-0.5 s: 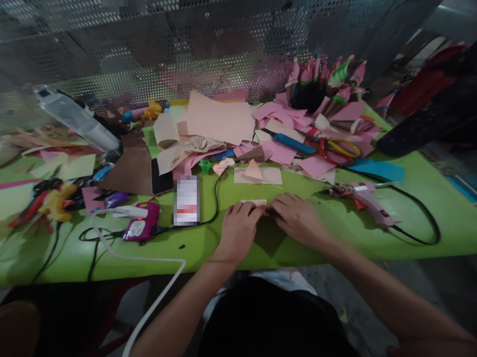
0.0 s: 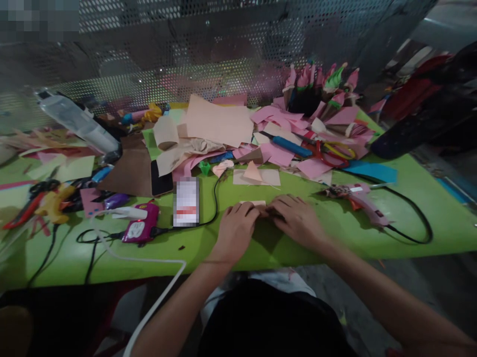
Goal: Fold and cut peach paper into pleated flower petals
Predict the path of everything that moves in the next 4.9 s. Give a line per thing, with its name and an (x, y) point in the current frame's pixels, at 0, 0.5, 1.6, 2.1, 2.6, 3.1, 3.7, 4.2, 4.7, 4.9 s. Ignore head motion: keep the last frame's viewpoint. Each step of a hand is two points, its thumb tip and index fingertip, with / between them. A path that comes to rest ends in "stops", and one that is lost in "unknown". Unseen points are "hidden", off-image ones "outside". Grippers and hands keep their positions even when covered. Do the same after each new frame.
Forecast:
thin yellow stick: hidden hidden hidden hidden hidden hidden hidden (269, 218) (286, 234) (281, 241)
left hand: (254, 219)/(262, 215) (254, 217)/(259, 217) (258, 219)/(264, 213) (255, 225)/(262, 217) (259, 237)/(263, 224) (261, 235)/(265, 217) (252, 211)/(258, 200) (251, 208)/(251, 209) (247, 209)/(256, 208) (243, 213)/(258, 204)
right hand: (274, 214)/(269, 214) (273, 212)/(272, 215) (274, 215)/(273, 216) (270, 214)/(269, 218) (269, 214)/(268, 218) (271, 215)/(269, 218) (276, 217)/(267, 214) (285, 218)/(274, 218) (278, 212)/(274, 212) (276, 215)/(271, 218)

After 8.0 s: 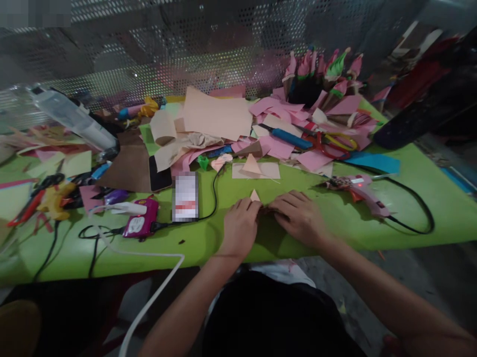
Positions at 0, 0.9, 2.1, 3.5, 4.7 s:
left hand: (255, 211)/(260, 210) (258, 215)/(261, 215) (254, 215)/(262, 213) (258, 222)/(262, 213) (258, 227)/(258, 206)
right hand: (275, 210)/(269, 211) (270, 210)/(272, 214) (276, 212)/(269, 212) (274, 217)/(268, 216) (274, 223)/(264, 212)

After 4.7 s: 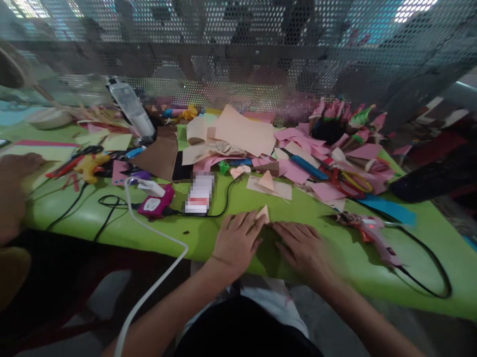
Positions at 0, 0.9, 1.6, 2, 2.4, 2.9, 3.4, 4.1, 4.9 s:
peach paper triangle: (263, 214) (264, 211) (266, 210) (267, 210) (269, 210) (271, 208) (272, 206) (271, 206) (269, 210)
left hand: (262, 238)/(266, 217) (274, 241)/(272, 219) (277, 231)/(275, 209) (265, 223)/(268, 207) (268, 228)/(269, 211) (271, 226)/(270, 207) (271, 224)/(270, 204) (267, 229)/(268, 206) (266, 230)/(268, 206)
right hand: (279, 238)/(270, 226) (281, 239)/(274, 223) (281, 236)/(272, 215) (280, 231)/(273, 214) (277, 230)/(273, 211) (277, 227)/(274, 210) (274, 225)/(274, 208) (269, 229)/(274, 209) (269, 227)/(271, 209)

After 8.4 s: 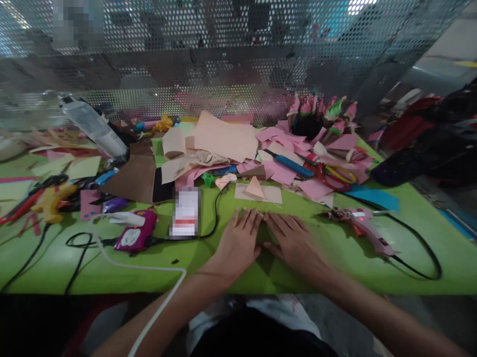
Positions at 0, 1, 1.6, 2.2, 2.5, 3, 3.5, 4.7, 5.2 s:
peach paper triangle: hidden hidden hidden (257, 214) (257, 219) (224, 238) (231, 234) (253, 183) (246, 194)
thin yellow stick: hidden hidden hidden (259, 225) (265, 229) (283, 210) (268, 190) hidden hidden
left hand: (262, 238)/(261, 212) (263, 238)/(261, 212) (262, 236)/(262, 213) (246, 217)/(255, 198) (256, 218)/(262, 215) (235, 194)/(238, 195) (229, 233)/(235, 215) (247, 185)/(254, 186) (241, 178)/(249, 191)
right hand: (263, 235)/(265, 215) (263, 234)/(263, 215) (264, 233)/(263, 215) (267, 234)/(273, 232) (273, 231)/(274, 235) (300, 214)/(304, 217) (268, 199)/(265, 192) (263, 195)/(259, 196) (262, 202)/(250, 201)

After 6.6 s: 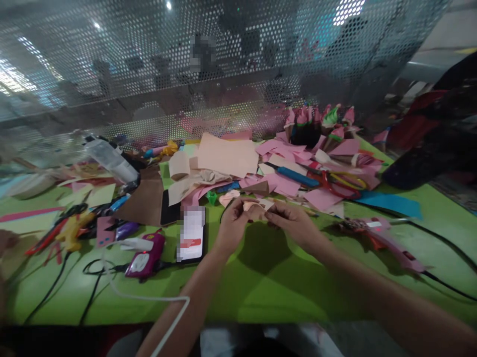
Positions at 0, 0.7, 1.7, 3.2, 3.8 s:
peach paper triangle: (255, 209) (252, 212) (256, 215) (266, 207) (268, 208)
left hand: (257, 206)/(257, 204) (248, 202)/(251, 206) (260, 209)/(254, 216) (259, 213)/(262, 210) (260, 214)/(262, 212)
right hand: (264, 212)/(271, 223) (261, 217)/(268, 225) (262, 217)/(263, 217) (273, 203)/(271, 202) (273, 205)/(277, 207)

